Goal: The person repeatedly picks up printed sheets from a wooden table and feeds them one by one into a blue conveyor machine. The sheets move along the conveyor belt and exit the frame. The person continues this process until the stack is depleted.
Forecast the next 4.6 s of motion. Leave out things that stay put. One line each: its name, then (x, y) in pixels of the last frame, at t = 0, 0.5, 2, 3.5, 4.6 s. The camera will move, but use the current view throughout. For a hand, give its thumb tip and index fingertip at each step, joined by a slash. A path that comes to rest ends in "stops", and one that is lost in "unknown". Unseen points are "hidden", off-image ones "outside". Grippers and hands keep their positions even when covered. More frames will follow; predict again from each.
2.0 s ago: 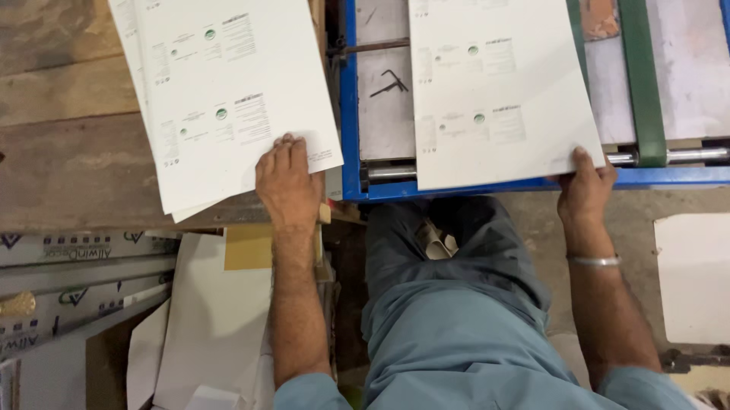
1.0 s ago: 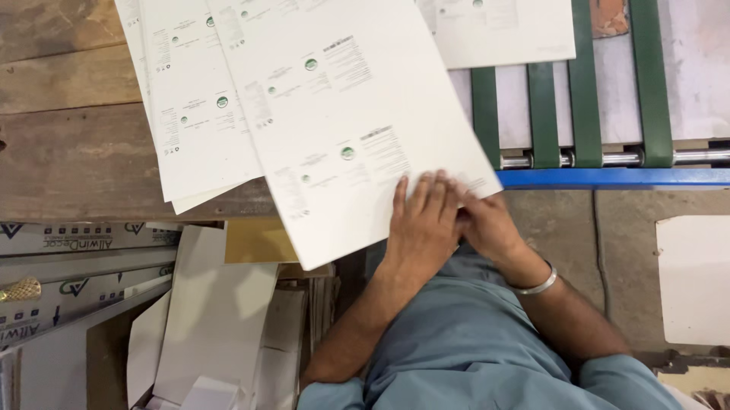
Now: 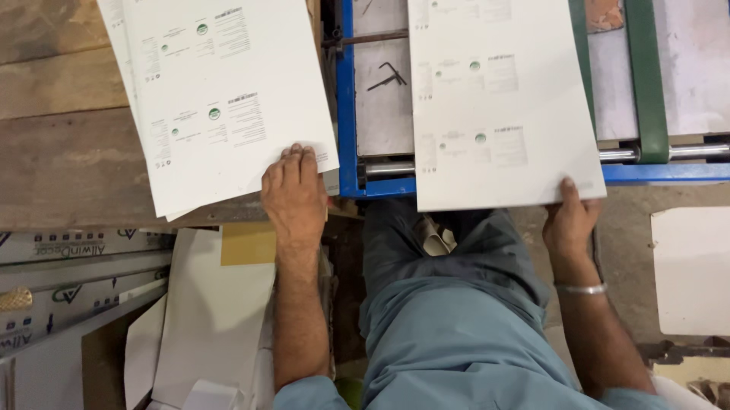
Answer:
white printed sheet: (500, 77) (488, 40) hidden hidden hidden
white printed sheet: (222, 74) (222, 74) (495, 105) (464, 7) hidden
white printed sheet: hidden hidden (219, 78) (284, 100) (500, 86)
left hand: (316, 168)/(310, 151) (316, 171)/(305, 151) (311, 163)/(306, 145) (394, 191)/(384, 164) (325, 162)/(327, 155)
right hand: (567, 181)/(573, 168) (537, 164)/(525, 158) (594, 222)/(594, 215) (441, 191)/(422, 174) (574, 199)/(576, 186)

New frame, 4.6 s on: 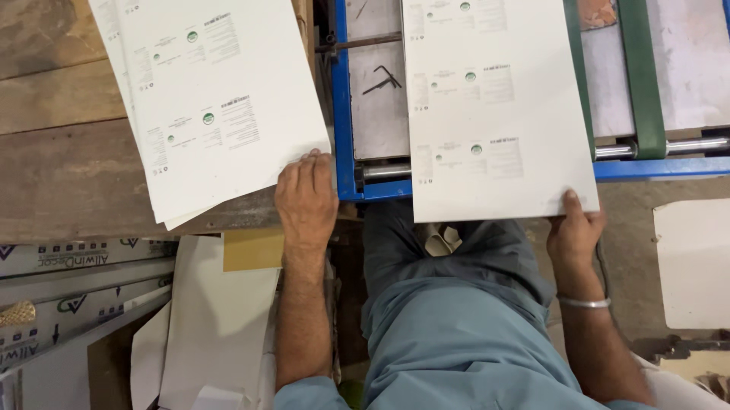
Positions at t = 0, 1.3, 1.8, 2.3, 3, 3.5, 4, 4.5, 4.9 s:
white printed sheet: (494, 82) outside hidden hidden hidden hidden hidden hidden hidden
white printed sheet: (217, 74) (217, 74) (331, 39) (478, 25) outside outside hidden hidden hidden
white printed sheet: hidden hidden outside outside (214, 28) (304, 54) (389, 66) (497, 54) (485, 12)
white printed sheet: hidden hidden hidden hidden hidden (173, 78) (260, 42) (206, 58) (206, 58)
left hand: (321, 161)/(323, 153) (306, 186)/(296, 167) (419, 163)/(396, 132) (313, 150)/(306, 133) (300, 137)/(293, 110) (433, 168)/(427, 143) (342, 143)/(341, 119) (312, 142)/(296, 120) (311, 145)/(294, 122)
right hand: (570, 193)/(572, 180) (519, 9)/(510, 10) (440, 129)/(445, 115) (554, 137)/(565, 125) (484, 138)/(469, 132) (451, 170)/(424, 149) (470, 121)/(466, 115) (584, 161)/(582, 155) (568, 80)/(559, 82)

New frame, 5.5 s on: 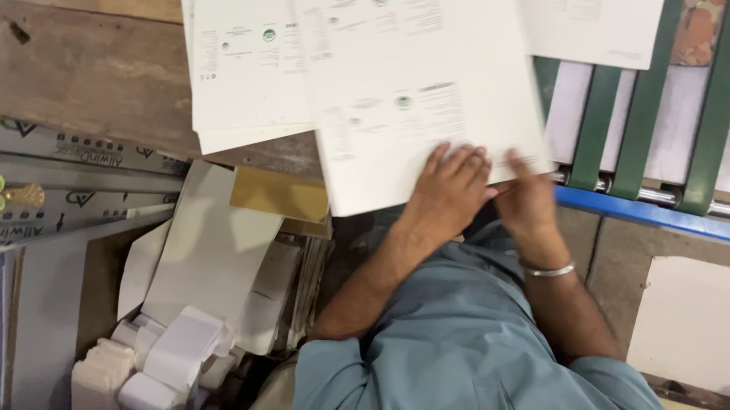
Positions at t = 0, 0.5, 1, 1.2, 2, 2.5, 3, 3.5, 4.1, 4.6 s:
white printed sheet: (416, 63) (591, 89) (583, 77) (587, 55) (599, 12) hidden hidden hidden hidden hidden
white printed sheet: (249, 51) (249, 51) (249, 51) (249, 51) (399, 51) (583, 69) (589, 102) (607, 47) (648, 6) (648, 6)
white printed sheet: hidden hidden hidden hidden (337, 5) (337, 5) (337, 5) (337, 5) (333, 11) (480, 49)
left hand: (488, 191)/(485, 158) (374, 103)/(376, 79) (389, 126)/(391, 112) (391, 130)/(392, 115) (473, 199)/(478, 165) (386, 139)/(378, 105) (368, 140)/(372, 125) (385, 144)/(385, 124) (366, 124)/(367, 109) (469, 193)/(463, 159)
right hand: (512, 154)/(513, 133) (623, 215)/(644, 205) (614, 206)/(623, 197) (625, 170)/(632, 165) (490, 185)/(475, 165) (641, 195)/(649, 184) (620, 250)/(619, 240) (599, 182)/(586, 177) (497, 193)/(480, 180) (555, 173)/(554, 171)

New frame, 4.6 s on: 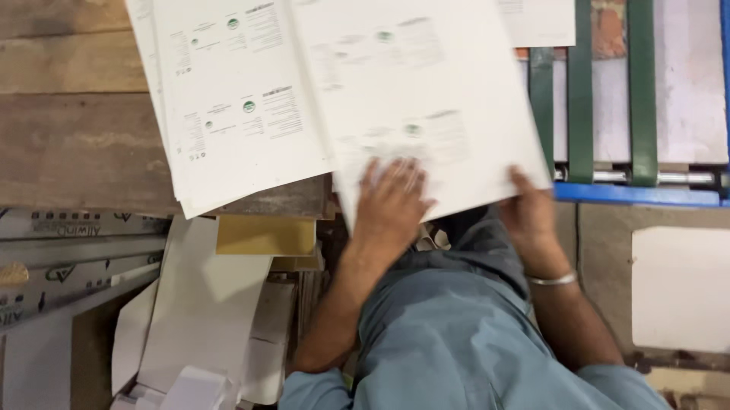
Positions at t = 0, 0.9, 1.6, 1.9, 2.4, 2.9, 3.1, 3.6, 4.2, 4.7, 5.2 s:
white printed sheet: (413, 74) (512, 68) (507, 38) (507, 38) hidden hidden hidden hidden hidden hidden hidden
white printed sheet: (240, 68) (240, 68) (331, 93) (360, 88) (526, 85) (515, 82) (517, 64) (510, 33) (510, 33) hidden hidden
white printed sheet: hidden hidden (266, 62) (266, 62) (266, 62) (266, 62) (266, 62) (258, 68) (381, 90) (522, 101) (532, 81)
white printed sheet: hidden hidden hidden hidden hidden hidden hidden hidden (238, 82) (271, 68) (273, 66)
left hand: (435, 202)/(423, 172) (336, 170)/(333, 156) (422, 204)/(423, 181) (435, 215)/(425, 183) (345, 168)/(331, 140) (338, 168)/(334, 154) (342, 171)/(339, 152) (324, 169)/(323, 147) (427, 210)/(413, 178) (333, 172)/(326, 145) (328, 174)/(329, 154)
right hand: (511, 169)/(511, 167) (567, 164)/(577, 152) (454, 209)/(439, 189) (480, 181)/(468, 172) (586, 209)/(583, 202) (569, 197)/(568, 190) (568, 165)/(563, 159) (511, 176)/(498, 171) (503, 174)/(499, 159) (594, 214)/(604, 201) (590, 196)/(599, 183)

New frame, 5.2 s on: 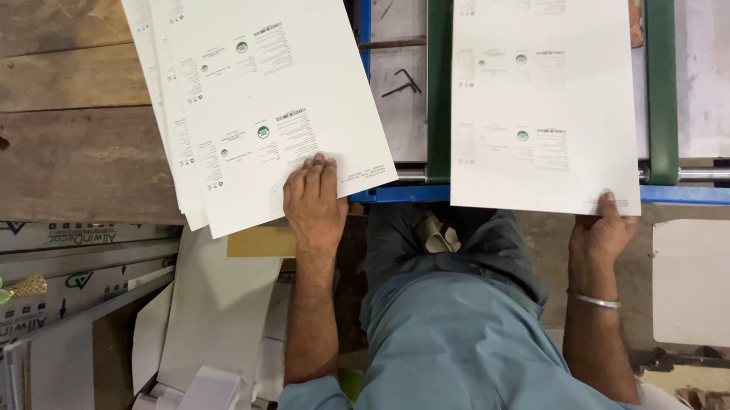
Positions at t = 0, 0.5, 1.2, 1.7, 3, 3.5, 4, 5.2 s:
white printed sheet: (543, 74) (517, 30) outside hidden hidden hidden hidden hidden
white printed sheet: (276, 82) (276, 82) (300, 65) (545, 58) (550, 50) hidden hidden hidden
white printed sheet: hidden hidden (192, 80) (192, 80) (321, 91) (524, 117) (522, 118) (613, 30)
white printed sheet: hidden hidden hidden hidden (213, 371) (213, 371) (213, 371) (416, 175)
left hand: (331, 180)/(331, 161) (333, 176)/(329, 158) (352, 177)/(348, 144) (366, 166)/(337, 132) (391, 189)/(382, 159) (364, 190)/(336, 157) (330, 168)/(319, 149) (381, 225)/(385, 204)
right hand: (607, 192)/(616, 179) (582, 118)/(598, 118) (468, 149)/(452, 133) (597, 162)/(616, 144) (493, 222)/(476, 200) (593, 216)/(609, 198) (573, 229)/(592, 216) (460, 252)/(442, 225)

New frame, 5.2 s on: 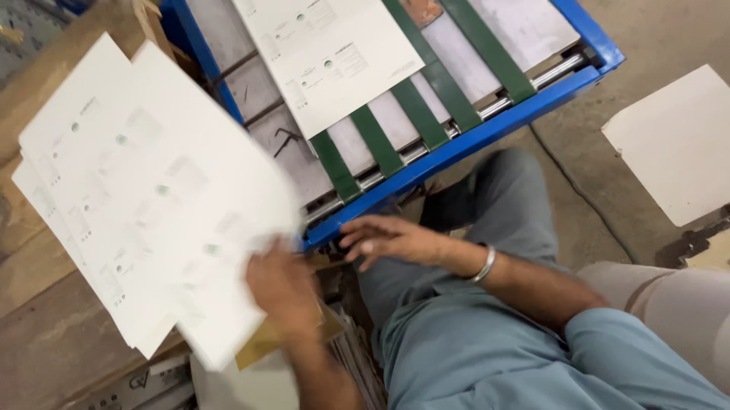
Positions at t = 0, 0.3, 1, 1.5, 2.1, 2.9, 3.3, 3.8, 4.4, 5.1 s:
white printed sheet: (188, 199) (296, 177) (366, 111) (345, 74) (312, 64) hidden hidden hidden hidden hidden
white printed sheet: (86, 159) (86, 159) (86, 159) (86, 159) (85, 189) (364, 87) (346, 93) (311, 58) (311, 58) hidden
white printed sheet: hidden hidden hidden hidden hidden (107, 172) (107, 172) (107, 172) (211, 148) (362, 113)
left hand: (294, 260)/(284, 241) (362, 256)/(335, 233) (245, 233)/(208, 216) (245, 236)/(225, 222) (180, 258)/(174, 242) (232, 239)/(215, 215) (232, 231)/(213, 225) (250, 247)/(215, 229) (370, 224)/(342, 196) (235, 235)/(213, 224)
right hand: (366, 244)/(347, 232) (411, 187)/(404, 181) (471, 174)/(473, 164) (425, 126)/(417, 130) (385, 189)/(370, 186) (477, 148)/(480, 134) (464, 159)/(468, 152) (428, 149)/(417, 149) (365, 192)/(352, 182) (484, 182)/(486, 170)

